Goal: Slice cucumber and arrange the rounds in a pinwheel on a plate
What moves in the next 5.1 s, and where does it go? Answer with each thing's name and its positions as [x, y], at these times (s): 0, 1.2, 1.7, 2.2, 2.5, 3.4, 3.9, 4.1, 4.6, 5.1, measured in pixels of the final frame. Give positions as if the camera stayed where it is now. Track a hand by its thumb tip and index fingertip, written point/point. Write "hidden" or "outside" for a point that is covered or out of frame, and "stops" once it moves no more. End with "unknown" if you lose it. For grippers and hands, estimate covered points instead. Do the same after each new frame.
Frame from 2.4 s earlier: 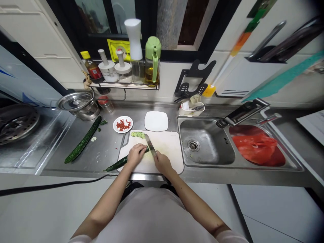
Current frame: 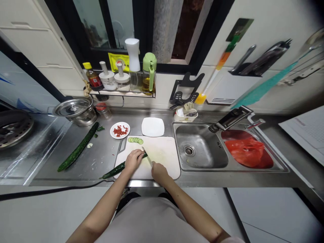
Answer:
small cucumber slice: hidden hidden [147, 150] [132, 144] [96, 137] [94, 141] stops
left hand: [143, 154]/[145, 153] [143, 154]/[144, 154] [141, 150]/[140, 146] [132, 145]/[131, 142] [96, 139]/[95, 138] [142, 155]/[145, 154] stops
right hand: [154, 168]/[152, 166] [154, 168]/[152, 167] [157, 169]/[156, 160] [158, 172]/[155, 162] [160, 172]/[159, 162] [153, 163]/[153, 162] [152, 163]/[151, 162] [152, 165]/[152, 164] [156, 171]/[155, 169] [155, 168]/[153, 167]

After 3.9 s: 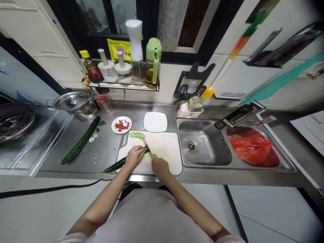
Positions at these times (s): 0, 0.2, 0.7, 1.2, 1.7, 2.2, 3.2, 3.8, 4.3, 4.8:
kitchen knife with black handle: [150, 153] [150, 153] [154, 160] [152, 156] [154, 159] [152, 157] [152, 158] [152, 157] stops
right hand: [154, 160]/[153, 158] [154, 161]/[153, 160] [158, 167]/[157, 165] [157, 164]/[155, 163] [158, 168]/[156, 166] [157, 164]/[155, 163] [157, 166]/[155, 164] [157, 166]/[154, 164] stops

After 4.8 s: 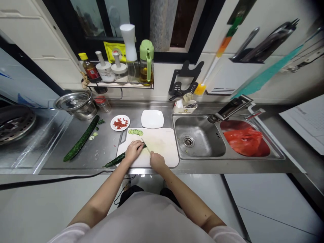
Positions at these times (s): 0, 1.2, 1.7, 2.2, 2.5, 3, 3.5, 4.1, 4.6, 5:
kitchen knife with black handle: [148, 150] [149, 150] [149, 151] [151, 153] [151, 154] [150, 152] [155, 150] [157, 152] [160, 150] [162, 148]
round cucumber slice: hidden hidden hidden hidden hidden hidden [146, 142] [146, 142] [145, 137] [143, 133]
left hand: [143, 145]/[144, 145] [143, 145]/[145, 145] [142, 145]/[144, 145] [142, 145]/[144, 145] [142, 145]/[144, 144] [142, 145]/[144, 145] [139, 139]/[139, 137] [144, 142]/[143, 138] [142, 138]/[143, 137] [141, 133]/[142, 132]
right hand: [154, 158]/[151, 156] [154, 158]/[152, 157] [154, 159]/[152, 157] [156, 162]/[154, 160] [157, 163]/[154, 161] [155, 159]/[153, 158] [159, 157]/[158, 152] [161, 158]/[161, 149] [165, 157]/[165, 149] [168, 156]/[167, 149]

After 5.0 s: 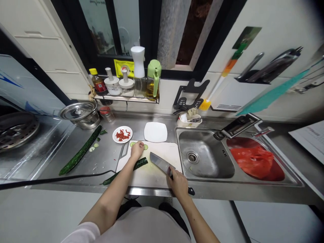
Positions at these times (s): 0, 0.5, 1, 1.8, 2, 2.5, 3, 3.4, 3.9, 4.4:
kitchen knife with black handle: [165, 166] [164, 166] [166, 164] [150, 161] [149, 161] [150, 165] [152, 170] stops
left hand: [143, 147]/[144, 146] [142, 149]/[141, 148] [140, 154]/[140, 154] [145, 162]/[147, 160] stops
right hand: [171, 175]/[170, 167] [169, 174]/[169, 167] [169, 171]/[168, 171] [153, 168]/[153, 167] [153, 168]/[152, 167] [154, 173]/[153, 171] [158, 180]/[156, 178] stops

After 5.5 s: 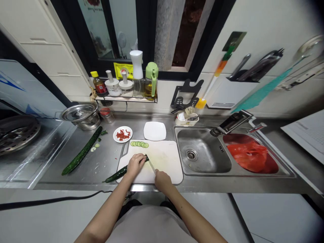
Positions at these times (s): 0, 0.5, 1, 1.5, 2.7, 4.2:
kitchen knife with black handle: [153, 168] [150, 163] [149, 162] [152, 165] [157, 166] [168, 166]
left hand: [145, 158]/[147, 158] [145, 158]/[147, 158] [145, 158]/[147, 158] [145, 158]/[147, 158] [145, 158]/[146, 156] [146, 146]/[146, 144]
right hand: [159, 175]/[156, 174] [156, 172]/[153, 170] [155, 171]/[152, 169] [157, 174]/[155, 172] [163, 173]/[160, 172] [173, 174]/[172, 164]

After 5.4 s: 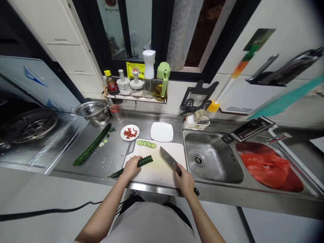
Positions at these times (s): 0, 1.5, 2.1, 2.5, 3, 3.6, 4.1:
kitchen knife with black handle: [173, 164] [173, 164] [173, 163] [173, 164] [161, 166] [156, 166] [157, 165]
cucumber with cut end: [132, 167] [109, 156] stops
round cucumber slice: [154, 146] [154, 146] [154, 146] [154, 147] [146, 155] stops
left hand: [139, 167]/[142, 159] [121, 151]/[117, 143] [153, 146]/[153, 143] [152, 146]/[154, 145] [142, 154]/[144, 151] stops
right hand: [177, 170]/[177, 164] [176, 170]/[177, 166] [176, 170]/[177, 166] [176, 171]/[176, 167] [165, 171]/[166, 172] [162, 172]/[161, 172] [164, 171]/[161, 170]

